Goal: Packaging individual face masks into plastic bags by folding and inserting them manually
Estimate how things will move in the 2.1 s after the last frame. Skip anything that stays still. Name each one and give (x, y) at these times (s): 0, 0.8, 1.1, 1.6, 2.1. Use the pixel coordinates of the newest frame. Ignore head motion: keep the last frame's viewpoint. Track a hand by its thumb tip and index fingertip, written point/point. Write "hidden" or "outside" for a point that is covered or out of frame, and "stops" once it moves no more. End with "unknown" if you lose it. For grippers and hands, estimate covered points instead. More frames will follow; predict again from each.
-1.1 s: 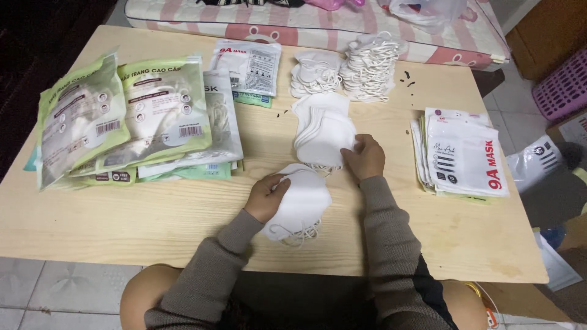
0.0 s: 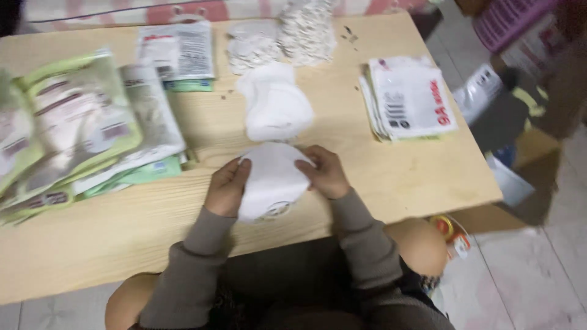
stack of white face masks: (271, 182) (260, 188) (263, 187) (259, 189) (267, 190)
left hand: (246, 161)/(255, 156) (246, 170)/(250, 169) (256, 170)/(254, 180) (255, 174)/(247, 172) (261, 175)/(256, 171)
right hand: (296, 162)/(298, 154) (421, 232)/(424, 226) (395, 221)/(398, 203) (385, 209)/(386, 215) (386, 219)/(383, 222)

